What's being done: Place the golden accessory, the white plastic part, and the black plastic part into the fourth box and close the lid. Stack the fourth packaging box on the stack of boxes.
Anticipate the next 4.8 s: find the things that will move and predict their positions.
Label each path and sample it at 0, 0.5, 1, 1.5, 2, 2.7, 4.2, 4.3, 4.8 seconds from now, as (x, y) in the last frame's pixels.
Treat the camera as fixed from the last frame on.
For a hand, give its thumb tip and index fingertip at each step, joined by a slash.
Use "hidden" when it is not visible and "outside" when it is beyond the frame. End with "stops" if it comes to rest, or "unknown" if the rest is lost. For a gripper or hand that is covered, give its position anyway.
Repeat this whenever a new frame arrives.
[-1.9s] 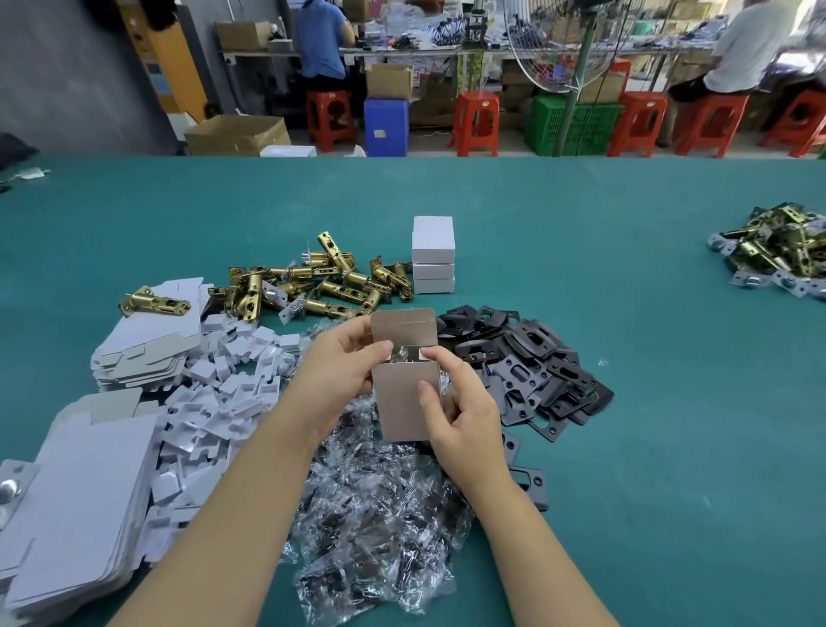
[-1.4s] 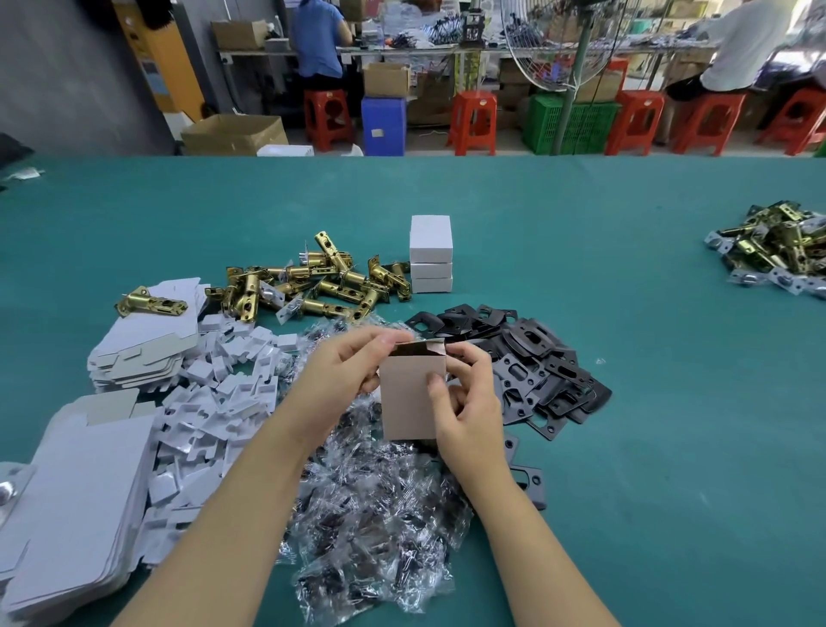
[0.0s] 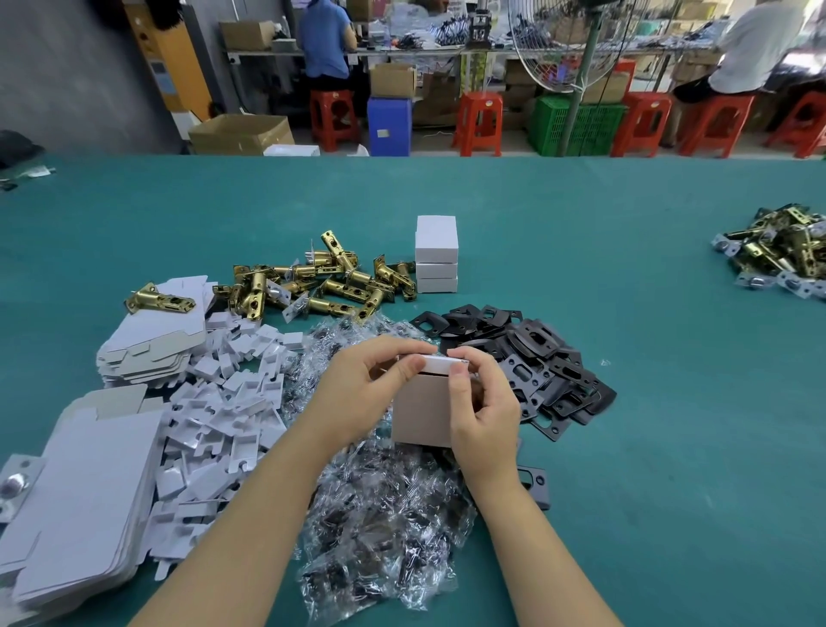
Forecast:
small white cardboard box: (423, 401) (421, 402) (422, 402) (423, 400) (441, 354) (461, 293) (431, 222) stops
left hand: (418, 356)/(433, 347) (412, 357)/(434, 347) (414, 367)/(435, 348) (413, 377)/(425, 334) (421, 374)/(433, 327) (360, 339)/(367, 326) (372, 342)/(382, 335) (371, 341)/(381, 335) (389, 361)/(396, 345)
right hand: (462, 361)/(451, 350) (451, 362)/(441, 353) (454, 364)/(443, 358) (449, 365)/(439, 355) (505, 339)/(465, 338) (481, 308)/(481, 286) (454, 221)/(464, 225) (459, 215)/(473, 218) (423, 438)/(428, 412)

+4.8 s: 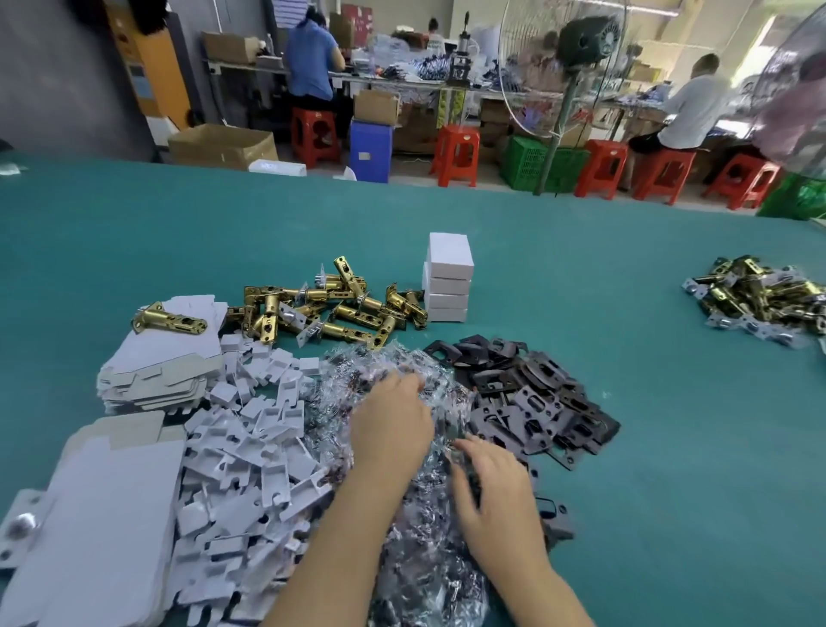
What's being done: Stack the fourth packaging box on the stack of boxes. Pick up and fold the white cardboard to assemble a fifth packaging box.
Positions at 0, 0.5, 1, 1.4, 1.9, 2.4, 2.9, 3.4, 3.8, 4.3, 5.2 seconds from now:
white folding cardboard carton: (103, 524) (103, 524) (103, 524) (71, 464) (370, 398) (466, 405) (445, 403) (473, 428) (482, 430) (483, 450) (443, 428)
left hand: (415, 389)/(420, 374) (237, 418)/(246, 400) (192, 461)/(152, 451) (138, 459)/(155, 474) (346, 389)/(357, 366) (450, 405)/(443, 362) (412, 388)/(401, 328) (458, 429)/(431, 351) (464, 427)/(446, 364) (496, 397)/(446, 397) (432, 382)/(434, 386)
right hand: (451, 468)/(452, 441) (457, 463)/(453, 454) (463, 459)/(456, 454) (467, 459)/(458, 456) (477, 443)/(468, 429) (483, 410)/(434, 383) (465, 402)/(462, 393) (490, 398)/(432, 401) (498, 400)/(447, 402) (490, 433)/(427, 417) (460, 418)/(442, 396)

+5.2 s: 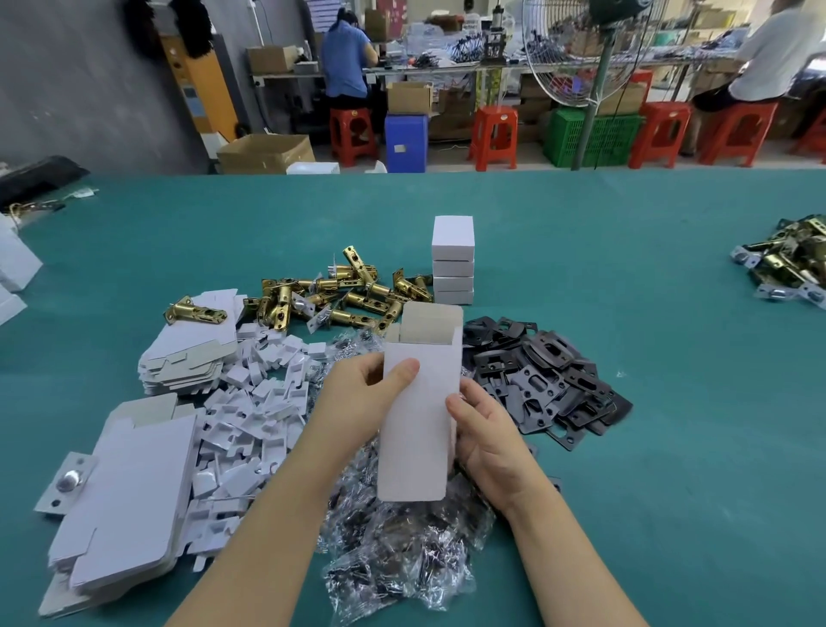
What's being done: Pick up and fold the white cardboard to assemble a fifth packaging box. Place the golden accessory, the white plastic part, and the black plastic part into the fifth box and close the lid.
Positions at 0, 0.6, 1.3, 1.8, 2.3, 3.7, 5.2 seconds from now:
white folding cardboard carton: (421, 403) (407, 434) (417, 459) (427, 463) (429, 464) (428, 450) (424, 389)
left hand: (410, 360)/(415, 364) (401, 365)/(392, 343) (396, 381)/(408, 383) (400, 379)/(412, 375) (407, 372)/(420, 380) (392, 354)/(424, 347) (341, 330)/(344, 330)
right hand: (437, 394)/(429, 375) (430, 403)/(431, 366) (441, 394)/(425, 385) (440, 398)/(435, 382) (435, 395)/(435, 368) (429, 408)/(416, 381) (423, 406)/(429, 369)

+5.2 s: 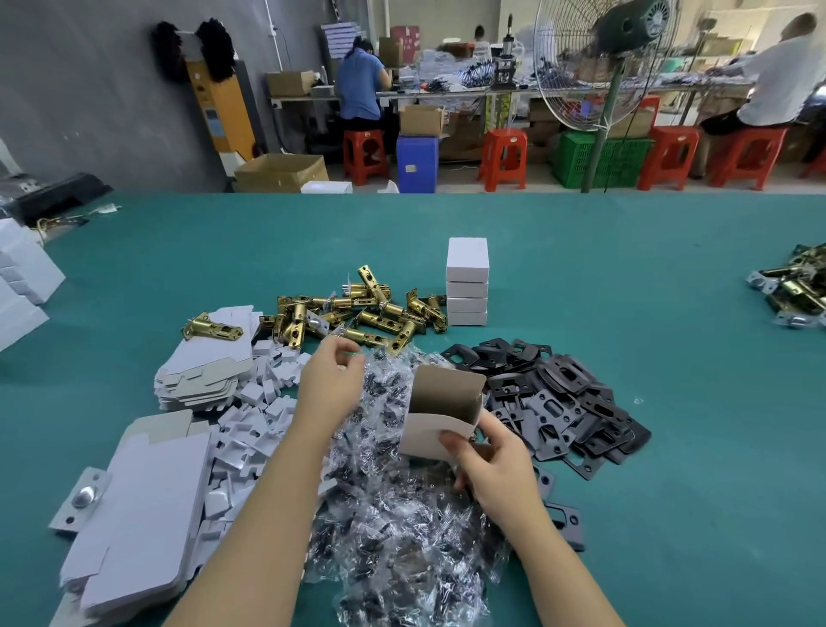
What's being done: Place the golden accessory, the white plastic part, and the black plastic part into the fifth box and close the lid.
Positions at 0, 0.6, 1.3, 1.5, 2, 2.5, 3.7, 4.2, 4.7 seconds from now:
golden door latch: (365, 339) (376, 338) (397, 286) (449, 330) (454, 382) hidden hidden hidden hidden
white plastic part: hidden hidden hidden hidden hidden hidden (317, 458) (317, 453) (336, 384)
left hand: (356, 350)/(359, 351) (352, 342)/(376, 328) (384, 272)/(380, 268) (432, 307)/(437, 303) (466, 356)/(469, 353) (441, 361)/(445, 367) (316, 452)/(324, 447) (311, 456)/(327, 440) (356, 382)/(358, 380)
right hand: (439, 431)/(445, 393) (440, 424)/(443, 398) (442, 424)/(445, 397) (447, 420)/(449, 395) (450, 413)/(452, 387) (455, 413)/(469, 376) (448, 422)/(464, 386) stops

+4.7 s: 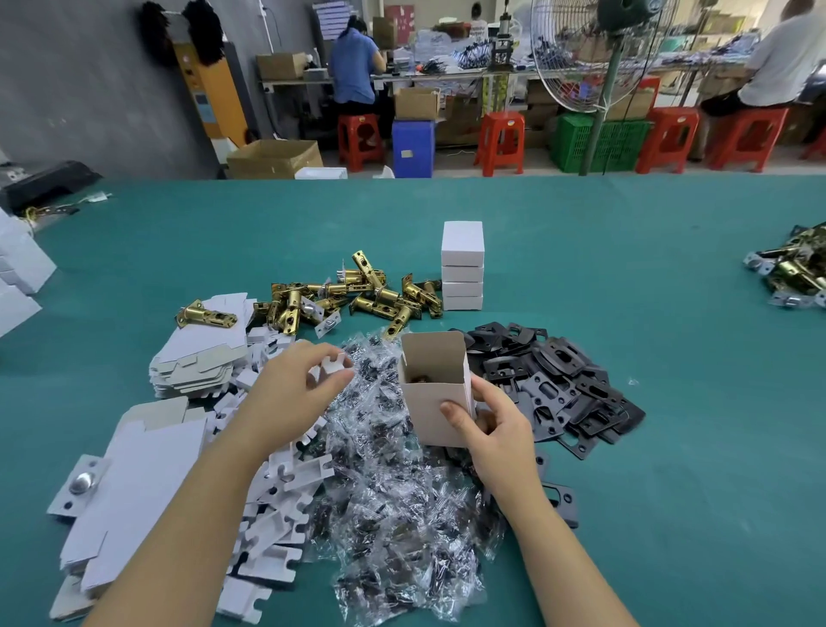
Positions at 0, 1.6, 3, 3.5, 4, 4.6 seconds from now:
white plastic part: (330, 368) (438, 363) hidden hidden hidden hidden
black strike plate: (561, 503) (561, 503) hidden (602, 502) (464, 338) (436, 350)
left hand: (351, 366)/(353, 365) (430, 345)/(436, 348) unknown

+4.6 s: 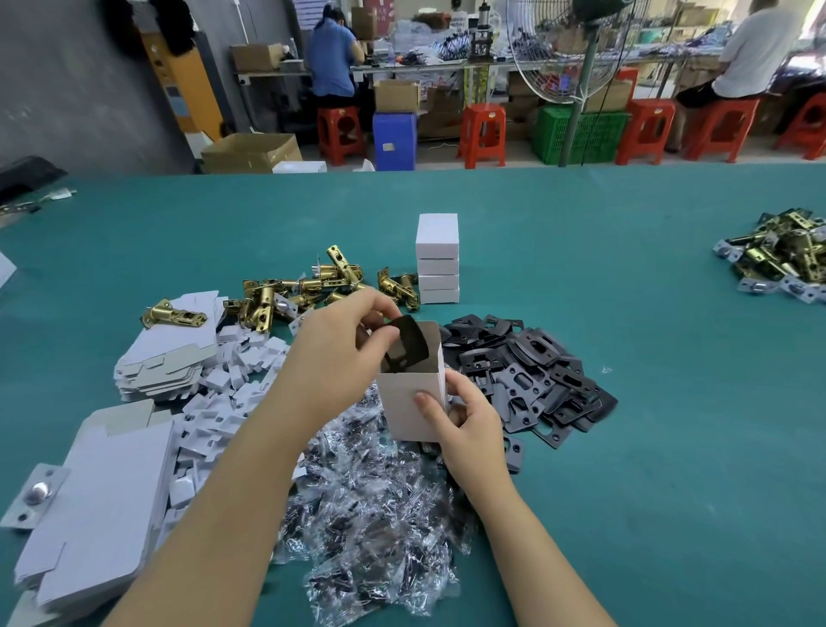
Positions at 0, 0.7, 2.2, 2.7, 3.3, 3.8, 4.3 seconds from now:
white folding cardboard carton: (413, 388) (413, 384) (416, 385) (436, 375) (434, 375) (431, 376) (420, 385)
black strike plate: (404, 344) (385, 343) hidden hidden hidden hidden hidden
small clear bag of screws: hidden hidden hidden hidden (355, 395) (357, 342) (425, 346)
left hand: (390, 327)/(400, 323) (373, 325)/(377, 321) (429, 370)/(435, 373) (352, 390)/(356, 381) (350, 387)/(351, 392) (339, 332)/(346, 340) (429, 327)/(419, 329)
right hand: (417, 391)/(428, 366) (417, 388)/(428, 365) (424, 385)/(426, 367) (449, 377)/(446, 363) (447, 378)/(446, 368) (442, 378)/(443, 367) (424, 386)/(428, 371)

